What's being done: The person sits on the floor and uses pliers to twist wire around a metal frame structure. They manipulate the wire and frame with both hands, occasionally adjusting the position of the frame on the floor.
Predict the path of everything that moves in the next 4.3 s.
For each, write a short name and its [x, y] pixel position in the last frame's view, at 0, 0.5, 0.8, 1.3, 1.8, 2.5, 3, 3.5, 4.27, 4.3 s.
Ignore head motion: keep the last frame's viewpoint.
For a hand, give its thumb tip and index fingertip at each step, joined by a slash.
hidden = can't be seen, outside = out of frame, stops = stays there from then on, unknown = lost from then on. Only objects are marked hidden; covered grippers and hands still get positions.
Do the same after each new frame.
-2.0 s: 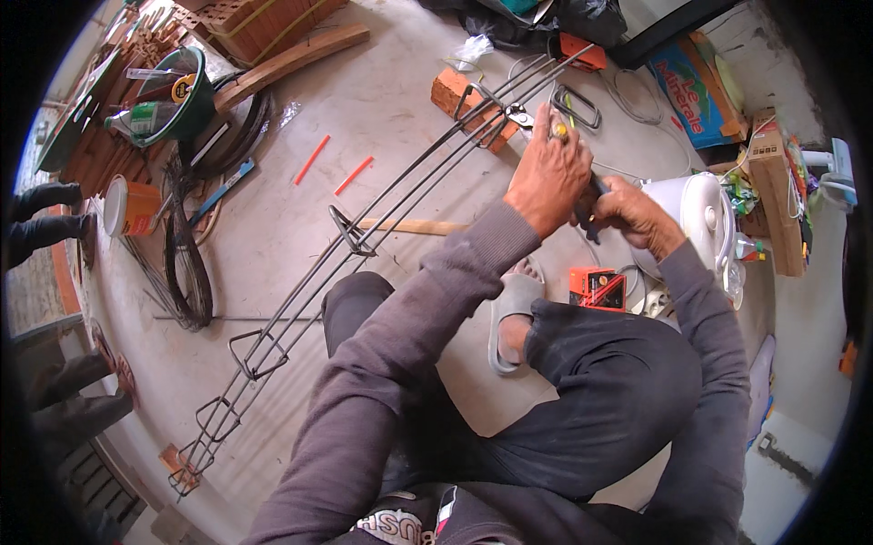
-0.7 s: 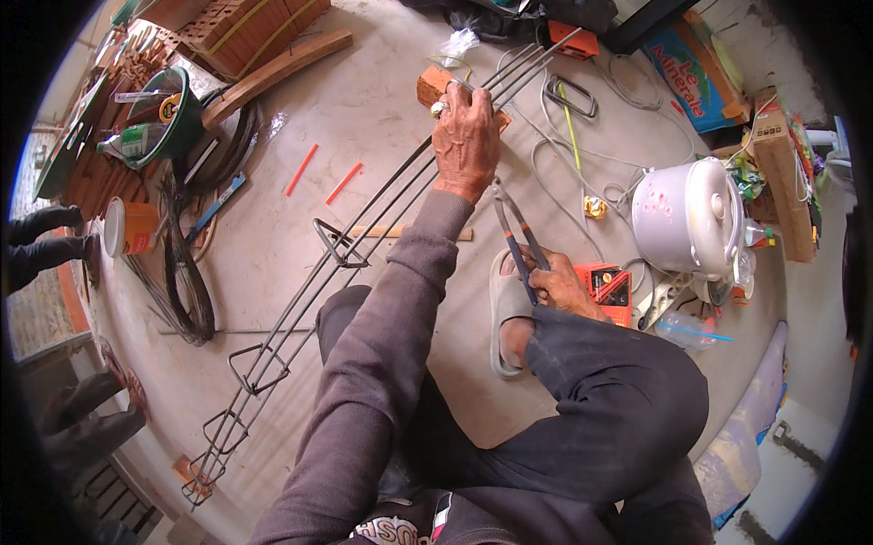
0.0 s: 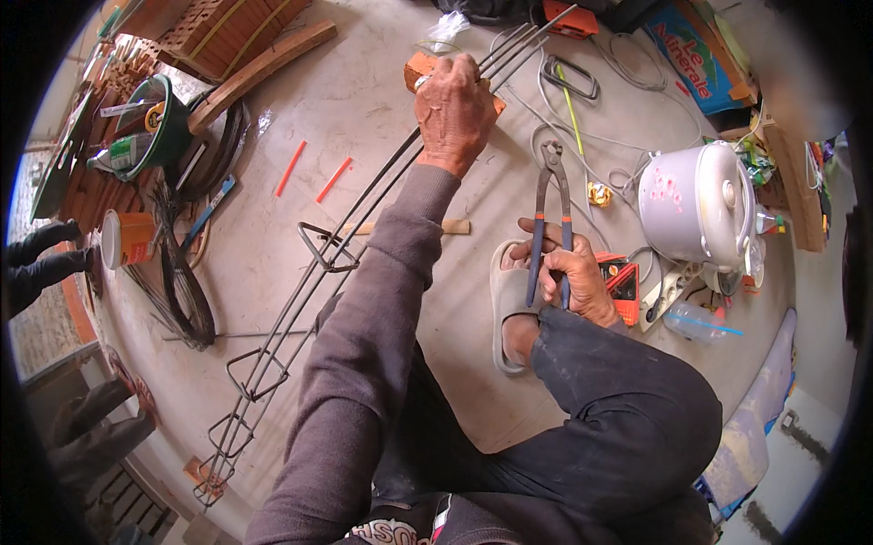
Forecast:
long pliers with blue and orange handles: [552, 207] [559, 138] [565, 99] [548, 72] [546, 69] [536, 60] [529, 61] [538, 67] [562, 118] [565, 121]
left hand: [486, 82]/[473, 79] [451, 129]/[437, 127] [441, 137]/[432, 138] stops
right hand: [553, 259]/[526, 229] [600, 189]/[587, 131] [617, 118]/[589, 68] [597, 73]/[563, 33] [589, 59]/[570, 33] [574, 38]/[558, 16] [562, 41]/[563, 25] [558, 62]/[572, 40] [588, 159]/[581, 152] [581, 160]/[577, 153]

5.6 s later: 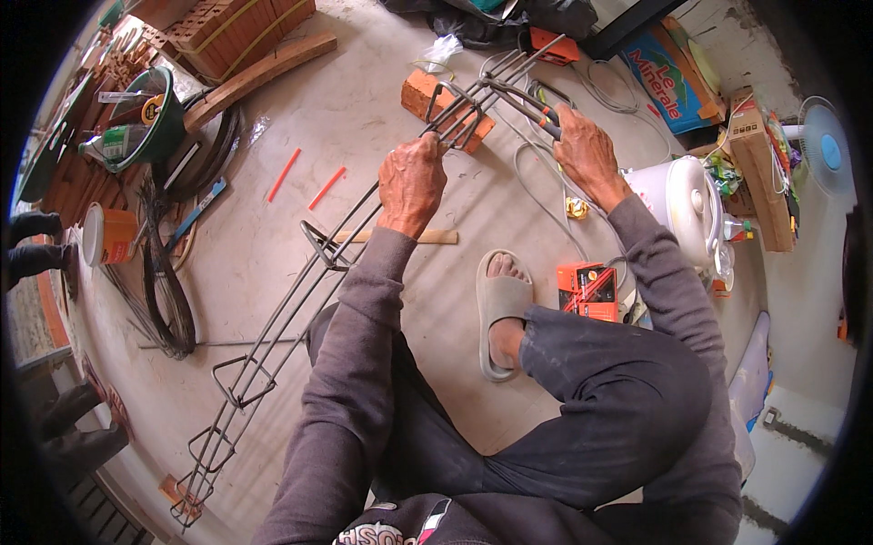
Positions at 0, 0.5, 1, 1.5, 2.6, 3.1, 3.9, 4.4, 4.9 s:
long pliers with blue and orange handles: [532, 109] [532, 92] [530, 103] [536, 159] [513, 110] [507, 114] [519, 129] [466, 250] [453, 267]
long steel rebar cage frame: [319, 262] [317, 263] [317, 263] [315, 262] [315, 265] [315, 267] [319, 272] [310, 279] [311, 276]
left hand: [443, 147]/[433, 149] [442, 147]/[432, 150] [439, 146]/[431, 150] [432, 157]/[425, 160] [430, 161]/[423, 163] [429, 162]/[422, 164] [433, 161]/[430, 162] [320, 170]/[317, 164] [346, 270]/[331, 270]
right hand: [563, 137]/[563, 121] [570, 97]/[565, 86] [569, 114]/[564, 102] [525, 189]/[523, 178] [538, 126]/[531, 118] [532, 132]/[524, 126] [559, 159]/[531, 142] [503, 264]/[482, 244] [486, 280]/[465, 254]

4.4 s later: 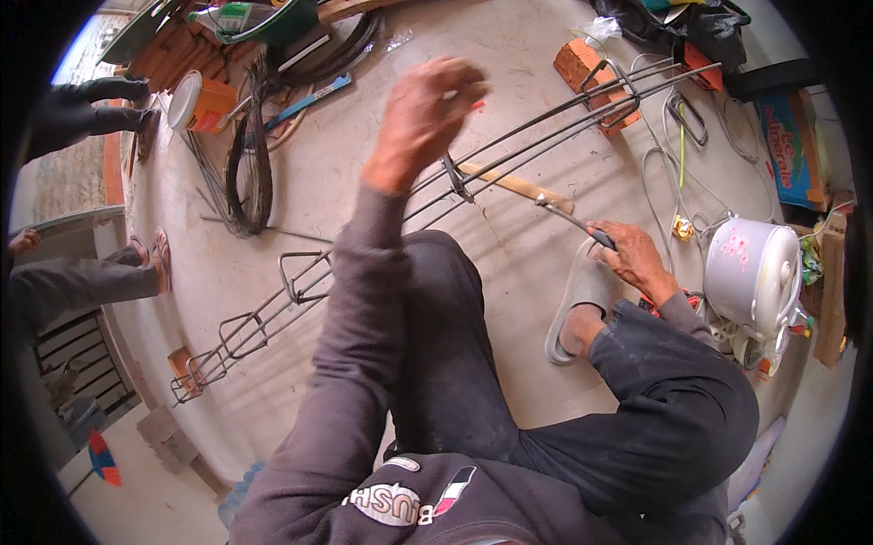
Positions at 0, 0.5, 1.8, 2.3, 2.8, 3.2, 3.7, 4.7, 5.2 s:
long pliers with blue and orange handles: [581, 225] [559, 236] [562, 248] stops
left hand: [483, 91]/[479, 85] [468, 198]/[453, 193] [461, 158]/[453, 151] [417, 186]/[411, 178] [410, 187]/[411, 185] [416, 187]/[413, 183] [435, 149]/[417, 175] [439, 150]/[439, 138] [432, 153]/[438, 134]
right hand: [608, 252]/[595, 225] [583, 261]/[574, 228] [594, 149]/[584, 140] [544, 157]/[532, 143] [534, 148]/[543, 148] [529, 146]/[539, 150] [529, 140]/[535, 144] [522, 146]/[527, 147] [517, 150]/[522, 148]

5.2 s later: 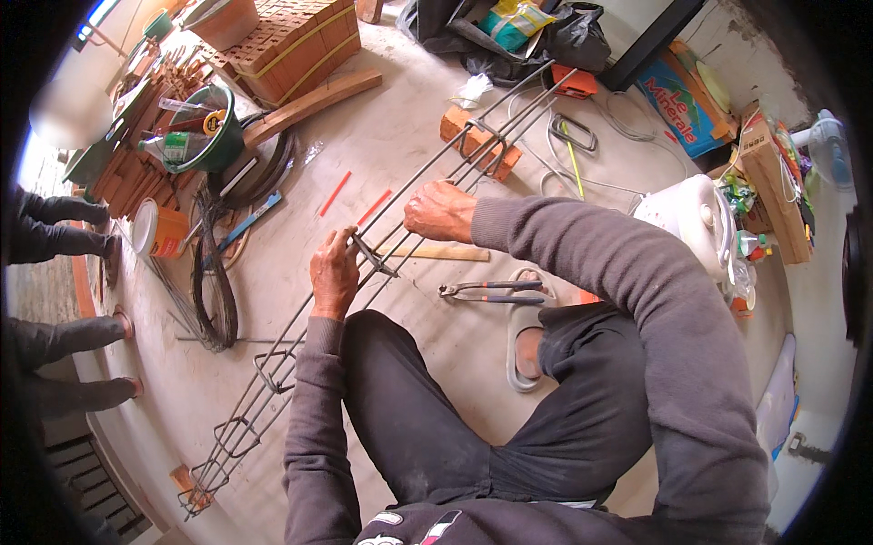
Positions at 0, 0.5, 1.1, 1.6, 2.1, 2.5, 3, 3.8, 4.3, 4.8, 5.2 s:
long steel rebar cage frame: [364, 267] [364, 267] [309, 335] [308, 339] [316, 340] [326, 333] [299, 344] stops
looped bundle of dark tie wire: [213, 283] [213, 283] [213, 283] [213, 283] [213, 283] [213, 283] [213, 283] [217, 280] [223, 295] [226, 293] [232, 284]
left hand: [355, 245]/[355, 229] [356, 244]/[356, 231] [367, 232]/[367, 226] [370, 231]/[364, 222] [383, 241]/[369, 226] [383, 250]/[371, 237] [334, 245]/[328, 237] [232, 323]/[226, 323] [215, 327]/[214, 328] [258, 334]/[243, 325] [262, 339]/[253, 334]
right hand: [422, 223]/[426, 219] [422, 222]/[426, 220] [389, 227]/[378, 209] [376, 222]/[389, 210] [380, 231]/[388, 225] [415, 211]/[400, 205] [519, 286]/[505, 274] [508, 290]/[507, 282] stops

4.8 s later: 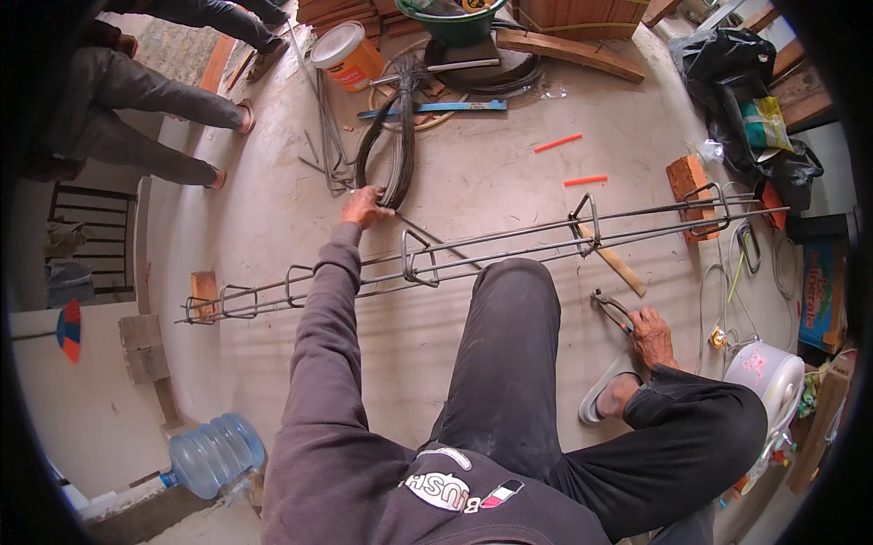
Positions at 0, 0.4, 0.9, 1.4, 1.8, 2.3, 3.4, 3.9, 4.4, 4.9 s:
looped bundle of dark tie wire: [387, 150] [396, 146] [382, 130] [393, 112] [441, 121] [502, 126] [516, 132] stops
left hand: [394, 206]/[383, 188] [390, 212]/[383, 202] [375, 148]/[372, 141] [388, 103]/[403, 85] [386, 107]/[444, 92] [451, 124]/[508, 107] [535, 153]/[534, 144] [579, 177]/[550, 134] [577, 173]/[544, 138] [576, 168]/[540, 133]
right hand: [635, 329]/[635, 321] [632, 329]/[635, 321] [636, 331]/[636, 318] [713, 243]/[709, 231] [568, 166]/[552, 155] [556, 167]/[557, 154] [576, 162]/[582, 166] [581, 162]/[584, 164] [585, 160]/[590, 163] [588, 152]/[591, 154]

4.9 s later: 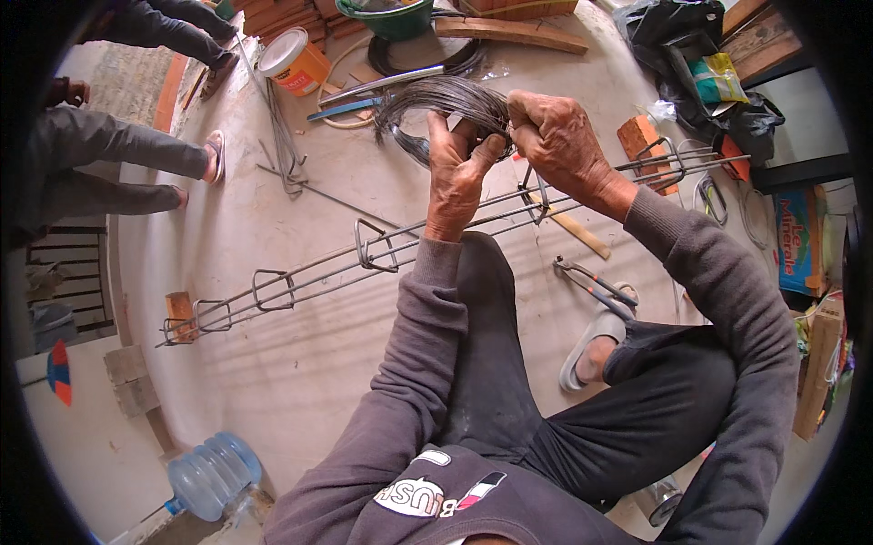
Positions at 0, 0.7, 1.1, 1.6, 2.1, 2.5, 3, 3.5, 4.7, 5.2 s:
looped bundle of dark tie wire: [442, 112] [440, 115] [442, 115] [442, 119] [443, 120] [443, 122] [432, 133] [425, 133] [376, 138] [376, 156]
left hand: [506, 135]/[469, 108] [514, 137]/[481, 109] [509, 137]/[474, 109] [519, 147]/[481, 121] [519, 145]/[480, 122] [514, 148]/[480, 121] [502, 149]/[508, 153] [498, 128]/[504, 137] [461, 156]/[432, 142] [381, 338]/[361, 324]
right hand: [517, 119]/[520, 120] [517, 123]/[525, 123] [525, 134]/[525, 136] [527, 127]/[524, 130] [531, 137]/[530, 144] [528, 151]/[537, 163] [514, 148]/[514, 159] [502, 150]/[495, 161] unknown

